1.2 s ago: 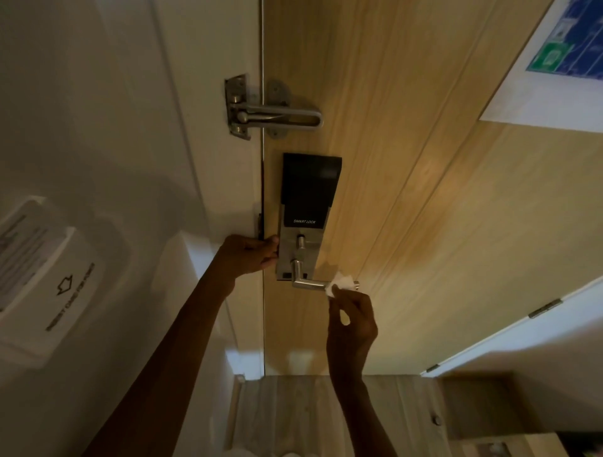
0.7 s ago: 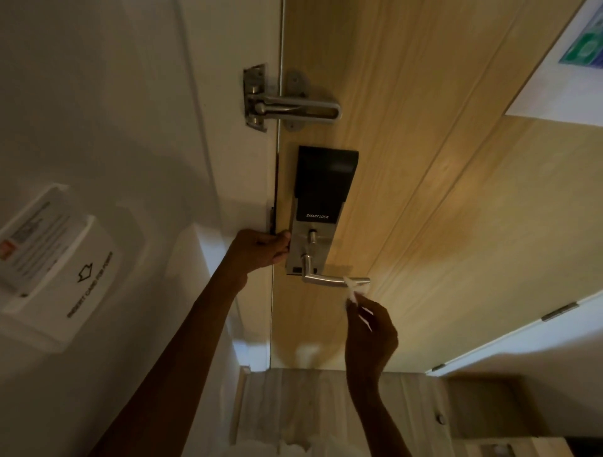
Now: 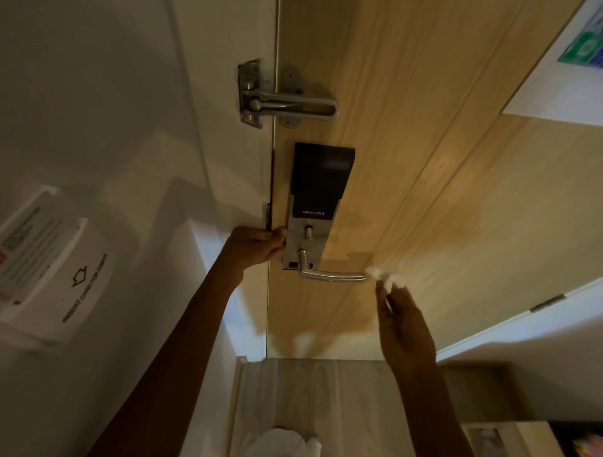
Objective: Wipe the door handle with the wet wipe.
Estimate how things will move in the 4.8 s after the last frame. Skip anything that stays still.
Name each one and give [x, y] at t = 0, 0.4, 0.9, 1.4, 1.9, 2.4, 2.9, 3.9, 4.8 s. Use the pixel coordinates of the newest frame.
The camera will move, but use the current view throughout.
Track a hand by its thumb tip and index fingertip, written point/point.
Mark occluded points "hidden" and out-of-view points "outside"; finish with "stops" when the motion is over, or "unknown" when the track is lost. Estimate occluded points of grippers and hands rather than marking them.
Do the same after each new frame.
white wet wipe: [385, 277] [331, 288] [390, 267] [366, 273] [307, 264] [391, 288] [311, 276] [332, 267] [305, 265]
right hand: [384, 285]/[383, 276] [331, 295]/[325, 287] [391, 276]/[396, 265] [365, 288]/[367, 274] [310, 260]/[303, 261] [393, 283]/[387, 281] [306, 278]/[309, 273] [328, 264]/[335, 259] [305, 277]/[303, 267]

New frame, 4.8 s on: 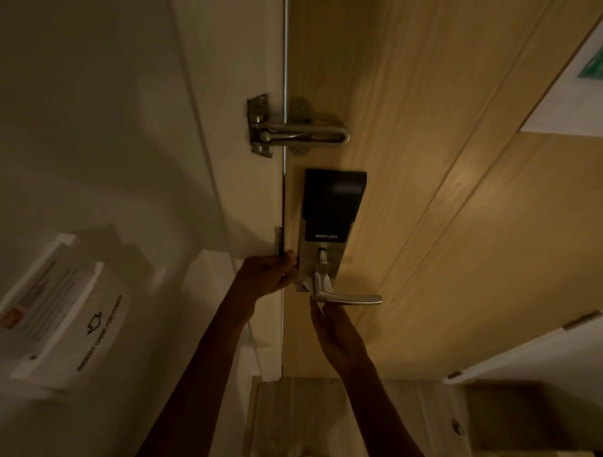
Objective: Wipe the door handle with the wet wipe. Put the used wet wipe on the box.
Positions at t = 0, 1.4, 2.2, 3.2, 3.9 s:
white wet wipe: [319, 287] [340, 325] [348, 308] [599, 388] outside
left hand: [293, 257]/[297, 262] [294, 256]/[297, 263] [296, 254]/[297, 259] [502, 351]/[511, 357] outside
right hand: [319, 301]/[317, 289] [342, 331]/[338, 319] [350, 308]/[350, 305] [598, 391]/[600, 381] outside

